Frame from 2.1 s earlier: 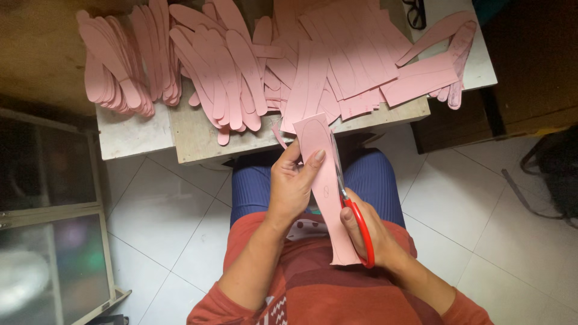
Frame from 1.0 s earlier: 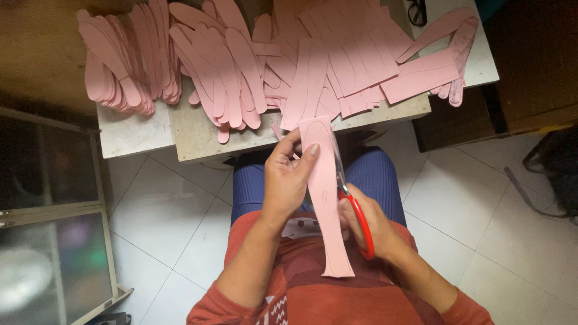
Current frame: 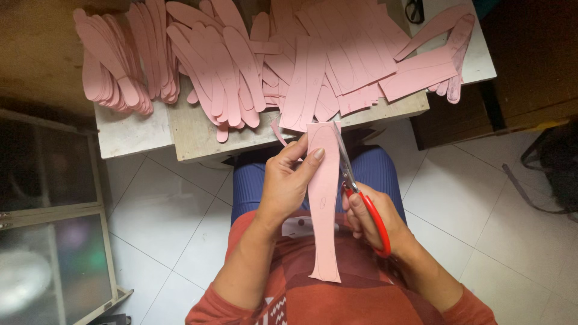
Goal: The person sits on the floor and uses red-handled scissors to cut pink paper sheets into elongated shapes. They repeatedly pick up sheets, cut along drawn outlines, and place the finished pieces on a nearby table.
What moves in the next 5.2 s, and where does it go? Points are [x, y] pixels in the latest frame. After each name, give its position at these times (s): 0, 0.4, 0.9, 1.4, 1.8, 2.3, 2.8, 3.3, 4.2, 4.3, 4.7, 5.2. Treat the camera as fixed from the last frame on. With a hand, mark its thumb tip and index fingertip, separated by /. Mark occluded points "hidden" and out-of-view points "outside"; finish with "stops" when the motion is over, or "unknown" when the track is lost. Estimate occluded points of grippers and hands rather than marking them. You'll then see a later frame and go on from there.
red-handled scissors: [351, 187] [361, 178] [357, 177] [362, 180] [362, 191] [365, 162] [363, 166] [357, 176] [340, 189] [339, 186] [336, 186] [339, 190]
pink paper insole piece marked 8: [324, 203] [331, 210] [315, 210] [310, 213] [292, 215] [287, 151] [280, 162] [264, 149] [245, 129] [250, 112] [267, 104] [267, 107]
left hand: [322, 152]/[320, 129] [339, 161]/[338, 135] [329, 161]/[334, 138] [334, 166]/[343, 143] [323, 175]/[335, 153] [343, 154]/[344, 130] [336, 149]/[342, 129] [321, 148]/[324, 123] [294, 154]/[298, 126] [296, 142]/[292, 120] [311, 149]/[305, 138] [310, 151]/[303, 135]
right hand: [353, 192]/[346, 208] [361, 188]/[337, 179] [361, 187]/[340, 187] [374, 193]/[342, 194] [374, 204]/[358, 212] [373, 176]/[343, 186] [374, 183]/[336, 164] [365, 188]/[343, 194] [342, 201]/[352, 214] [338, 199]/[344, 211] [334, 201]/[321, 191] [336, 203]/[337, 211]

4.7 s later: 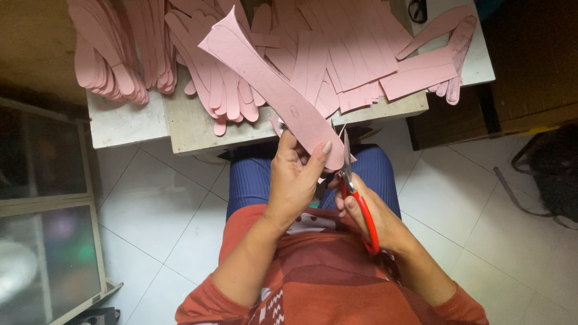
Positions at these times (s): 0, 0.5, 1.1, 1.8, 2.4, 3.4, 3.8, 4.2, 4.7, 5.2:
red-handled scissors: [350, 183] [352, 187] [356, 190] [378, 178] [351, 196] [355, 197] [356, 202] [355, 201] [351, 204] [350, 202]
pink paper insole piece marked 8: [283, 97] [282, 100] [299, 103] [322, 124] [316, 159] [326, 166] [329, 173] [328, 170] [329, 191] [331, 194]
left hand: [325, 145]/[319, 133] [324, 147]/[318, 130] [333, 158]/[329, 138] [344, 170]/[343, 152] [308, 156]/[303, 133] [318, 162]/[315, 138] [324, 167]/[320, 144] [323, 165]/[318, 141] [316, 159]/[309, 135] [320, 162]/[312, 138]
right hand: [350, 198]/[332, 189] [350, 200]/[348, 209] [349, 198]/[349, 199] [357, 195]/[357, 201] [347, 220]/[336, 198] [344, 212]/[338, 201] [348, 215]/[330, 194] [346, 209]/[343, 204] [342, 217]/[338, 206] [337, 214]/[329, 196]

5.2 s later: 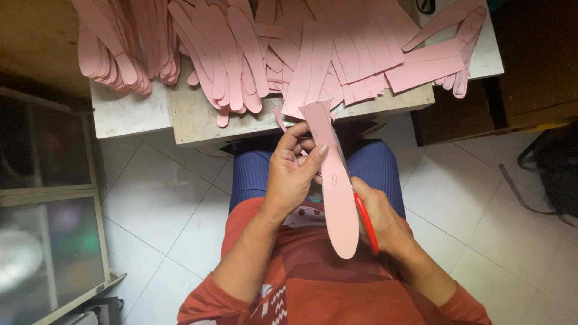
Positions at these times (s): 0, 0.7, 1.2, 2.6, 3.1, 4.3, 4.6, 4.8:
red-handled scissors: [353, 190] [347, 190] [353, 187] [354, 180] [353, 174] [357, 177] [359, 181] [363, 157]
pink paper insole piece marked 8: [334, 181] [335, 199] [344, 207] [345, 210] [333, 208] [289, 206] [278, 204] [285, 209]
left hand: [323, 149]/[316, 124] [315, 145]/[307, 123] [326, 152]/[318, 129] [332, 146]/[331, 136] [334, 144]/[336, 134] [327, 153]/[331, 149] [321, 158]/[324, 152] [326, 163]/[328, 160]
right hand: [340, 202]/[332, 184] [335, 208]/[334, 193] [335, 205]/[326, 177] [338, 197]/[332, 171] [347, 188]/[341, 174] [350, 193]/[355, 189] [353, 194]/[363, 195] [356, 174]/[357, 182]

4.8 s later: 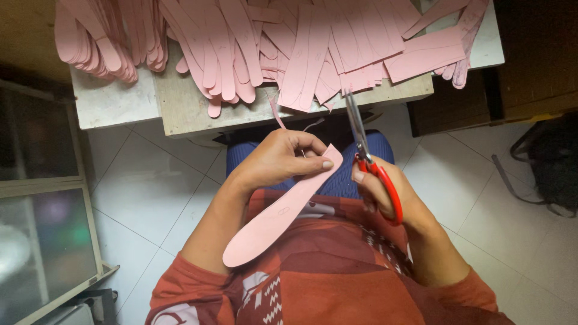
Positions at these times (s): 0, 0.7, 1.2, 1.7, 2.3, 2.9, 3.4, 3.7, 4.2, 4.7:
red-handled scissors: [365, 156] [403, 136] [338, 168] [339, 170] [343, 171] [339, 177] [339, 178] [338, 177] [344, 175] [344, 179]
pink paper insole piece marked 8: [284, 211] [286, 150] [249, 140] [251, 141] [241, 143] [249, 150] [244, 141] [244, 121] [259, 126] [260, 108]
left hand: [327, 163]/[329, 159] [347, 169]/[354, 155] [309, 138]/[315, 121] [310, 140]/[317, 123] [303, 139]/[308, 122] [309, 142]/[315, 126] [305, 141]/[313, 126] [304, 138]/[303, 122] [319, 146]/[317, 129] [314, 145]/[299, 118]
right hand: [358, 174]/[359, 182] [369, 145]/[365, 156] [336, 187]/[319, 173] [339, 190]/[323, 177] [338, 190]/[333, 178] [338, 193]/[328, 189] [336, 195]/[335, 199] [334, 195]/[335, 197] [346, 199]/[326, 177] [346, 199]/[334, 192]

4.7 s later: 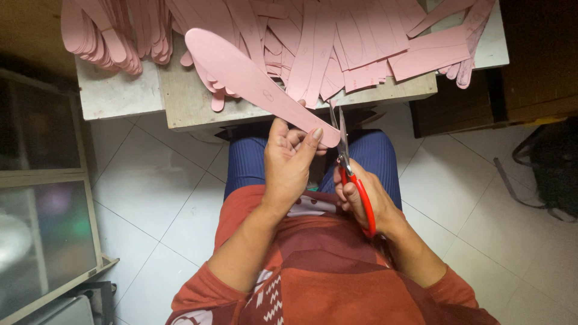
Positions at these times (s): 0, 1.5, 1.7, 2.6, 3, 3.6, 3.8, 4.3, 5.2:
red-handled scissors: [347, 167] [347, 173] [346, 176] [345, 179] [344, 179] [346, 178] [345, 176] [350, 175] [355, 168]
pink paper insole piece marked 8: [265, 94] [285, 80] [286, 84] [299, 93] [299, 107] [313, 116] [312, 114] [319, 132] [334, 147]
left hand: [318, 132]/[303, 106] [310, 128]/[295, 96] [311, 128]/[298, 102] [319, 137]/[310, 109] [303, 128]/[291, 104] [316, 136]/[308, 113] [315, 135]/[306, 110] [310, 128]/[296, 101] [327, 141]/[316, 112]
right hand: [349, 184]/[337, 181] [340, 184]/[354, 193] [340, 186]/[349, 192] [340, 186]/[343, 191] [337, 189]/[343, 190] [332, 184]/[319, 162] [333, 182]/[321, 164] [336, 182]/[330, 173] [337, 179]/[332, 153]

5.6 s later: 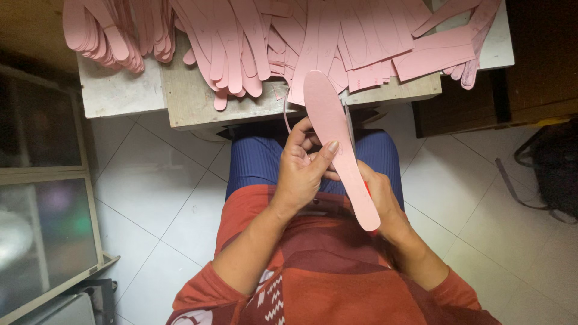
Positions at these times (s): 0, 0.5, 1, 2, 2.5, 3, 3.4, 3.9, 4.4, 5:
red-handled scissors: [360, 172] [365, 169] [367, 155] [397, 126] [347, 166] [342, 169] [335, 173] [334, 176] [335, 175] [339, 172]
pink paper insole piece marked 8: [340, 151] [347, 159] [318, 131] [334, 173] [338, 178] [335, 185] [324, 191] [323, 191] [324, 190] [330, 195]
left hand: [333, 144]/[322, 116] [343, 151]/[335, 125] [313, 130]/[298, 107] [341, 151]/[340, 139] [319, 134]/[311, 112] [316, 137]/[312, 122] [305, 131]/[305, 132] [305, 133]/[305, 134] [304, 132]/[304, 133] [313, 134]/[314, 134]
right hand: [343, 188]/[336, 157] [346, 186]/[339, 151] [365, 163]/[354, 181] [383, 140]/[375, 146] [329, 186]/[321, 145] [330, 186]/[327, 169] [327, 190]/[327, 184] [322, 194]/[323, 185] [323, 190]/[324, 186] [328, 187]/[329, 181]

